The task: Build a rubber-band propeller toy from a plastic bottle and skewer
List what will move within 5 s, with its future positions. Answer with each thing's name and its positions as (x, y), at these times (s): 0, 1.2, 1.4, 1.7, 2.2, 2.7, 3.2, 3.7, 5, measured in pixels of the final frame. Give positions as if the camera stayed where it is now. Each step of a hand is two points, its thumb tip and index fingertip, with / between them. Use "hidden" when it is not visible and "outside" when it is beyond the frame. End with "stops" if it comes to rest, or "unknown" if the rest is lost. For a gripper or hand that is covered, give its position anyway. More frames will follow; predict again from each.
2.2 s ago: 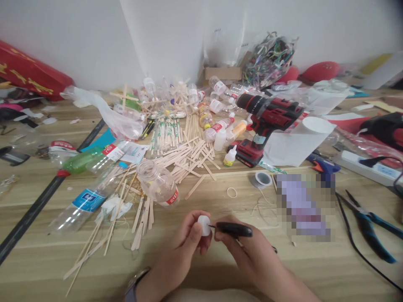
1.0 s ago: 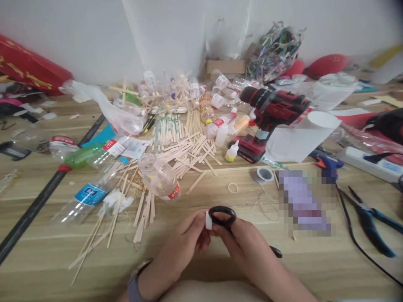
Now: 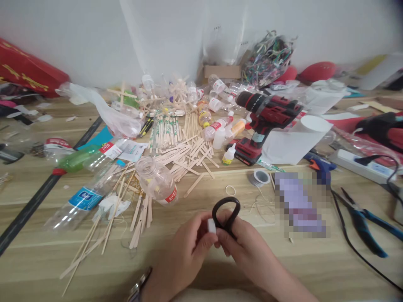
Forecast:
black-handled scissors: (227, 225) (262, 195) (268, 197) (255, 208) (231, 207) (231, 206) (227, 202) (226, 201) (224, 215)
white bottle cap: (212, 226) (244, 190) stops
clear plastic bottle with red and white label: (157, 181) (157, 181) (159, 181) (178, 213) (193, 225) (198, 199) (196, 208) (195, 213) (187, 225)
left hand: (216, 231)/(217, 220) (172, 216)/(135, 191) (179, 191)/(144, 169) (177, 197)/(174, 178) (185, 195)/(191, 186) (203, 212)/(180, 179) (202, 208)/(185, 179) (201, 208)/(185, 176) (193, 200)/(195, 185)
right hand: (214, 229)/(215, 235) (253, 195)/(254, 193) (250, 196)/(255, 195) (231, 206)/(230, 209) (212, 202)/(206, 200) (211, 201)/(214, 215) (214, 200)/(214, 209) (212, 200)/(213, 212) (218, 204)/(207, 206)

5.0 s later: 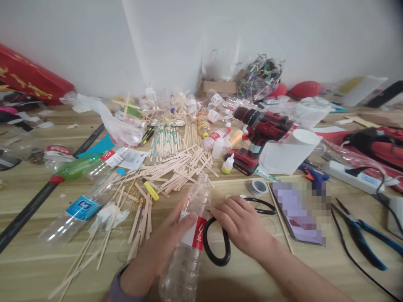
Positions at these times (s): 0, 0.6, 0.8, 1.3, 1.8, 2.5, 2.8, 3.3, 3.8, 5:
black-handled scissors: (225, 225) (227, 231) (227, 233) (226, 211) (220, 215) (219, 222) (222, 214) (221, 223) (228, 226) (225, 225)
clear plastic bottle with red and white label: (189, 235) (191, 229) (193, 221) (192, 232) (192, 233) (191, 235) (191, 231) (193, 235) (196, 219) (194, 234)
left hand: (195, 209)/(196, 194) (199, 220)/(185, 187) (199, 223)/(181, 186) (196, 216)/(182, 189) (194, 212)/(184, 192) (189, 210)/(190, 196) (197, 218)/(182, 190) (195, 211)/(188, 195) (203, 222)/(183, 191) (197, 209)/(192, 193)
right hand: (219, 213)/(208, 216) (210, 210)/(224, 225) (210, 208)/(225, 223) (213, 209)/(212, 215) (215, 206)/(210, 213) (214, 209)/(210, 218) (206, 210)/(213, 220) (217, 209)/(211, 217) (208, 210)/(222, 224) (222, 210)/(212, 214)

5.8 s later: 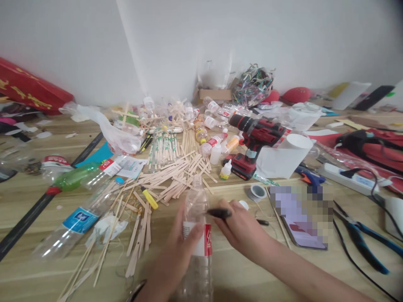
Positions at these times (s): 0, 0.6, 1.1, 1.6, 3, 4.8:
black-handled scissors: (224, 215) (226, 226) (232, 228) (225, 231) (232, 235) (221, 226)
clear plastic bottle with red and white label: (197, 238) (198, 238) (197, 227) (196, 241) (174, 200) (169, 190)
left hand: (199, 218)/(186, 199) (198, 214)/(189, 200) (204, 228)/(182, 198) (194, 218)/(193, 203) (157, 179)/(176, 183) (186, 191)/(181, 186)
right hand: (218, 210)/(214, 219) (220, 211)/(217, 219) (209, 219)/(223, 229) (221, 218)/(213, 222) (211, 229)/(207, 230) (208, 215)/(206, 222)

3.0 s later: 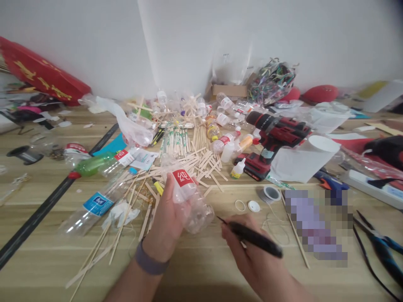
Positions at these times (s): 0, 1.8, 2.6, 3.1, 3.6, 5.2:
black-handled scissors: (247, 233) (235, 224) (235, 211) (228, 230) (229, 213) (227, 238)
clear plastic bottle with red and white label: (187, 193) (185, 183) (182, 180) (184, 182) (180, 181) (181, 184)
left hand: (171, 172)/(190, 177) (203, 185)/(195, 180) (198, 185)/(199, 181) (199, 186)/(197, 181) (197, 186)/(195, 181) (199, 189)/(193, 182)
right hand: (225, 225)/(221, 226) (222, 211)/(220, 218) (213, 209)/(217, 220) (215, 212)/(216, 219) (209, 209)/(213, 220) (209, 207)/(215, 229)

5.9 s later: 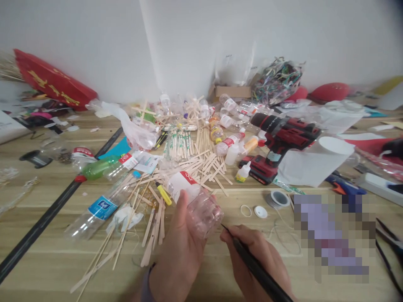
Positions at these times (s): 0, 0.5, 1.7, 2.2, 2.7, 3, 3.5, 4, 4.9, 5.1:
black-handled scissors: (249, 257) (240, 238) (240, 227) (236, 251) (233, 243) (231, 232) (238, 234) (237, 238) (239, 231) (232, 233)
clear plastic bottle with red and white label: (191, 197) (186, 193) (185, 194) (188, 190) (191, 189) (192, 190) (195, 191) (196, 190) (202, 188) (203, 190)
left hand: (184, 187)/(200, 190) (194, 194)/(200, 189) (201, 194)/(198, 189) (203, 200)/(206, 193) (205, 192)/(207, 195) (208, 195)/(210, 197) (211, 200)/(213, 194) (217, 197)/(212, 199) (213, 203)/(209, 195) (211, 196)/(214, 198)
right hand: (225, 239)/(221, 230) (220, 216)/(222, 235) (215, 216)/(222, 230) (222, 219)/(230, 246) (216, 225)/(217, 229) (211, 221)/(216, 236) (217, 224)/(226, 242) (221, 227)/(219, 235) (222, 223)/(223, 228) (216, 228)/(215, 230)

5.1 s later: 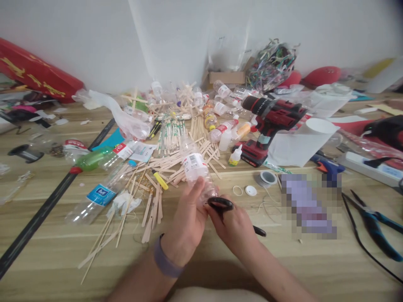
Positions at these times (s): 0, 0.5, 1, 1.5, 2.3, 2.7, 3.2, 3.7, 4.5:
black-handled scissors: (224, 208) (226, 205) (238, 199) (231, 199) (228, 199) (226, 219) (232, 199) stops
clear plastic bottle with red and white label: (196, 170) (188, 171) (184, 169) (182, 169) (184, 172) (188, 168) stops
left hand: (203, 175)/(207, 177) (201, 176)/(208, 176) (186, 171)/(197, 170) (187, 173)/(199, 171) (199, 175)/(208, 177) (198, 174)/(216, 174) (193, 174)/(208, 174) (201, 175)/(210, 177) (192, 176)/(209, 174)
right hand: (209, 205)/(209, 207) (208, 198)/(215, 209) (216, 191)/(223, 198) (217, 197)/(215, 199) (215, 198)/(214, 199) (215, 192)/(221, 210) (220, 194)/(217, 198) (218, 198)/(218, 200) (220, 195)/(225, 204)

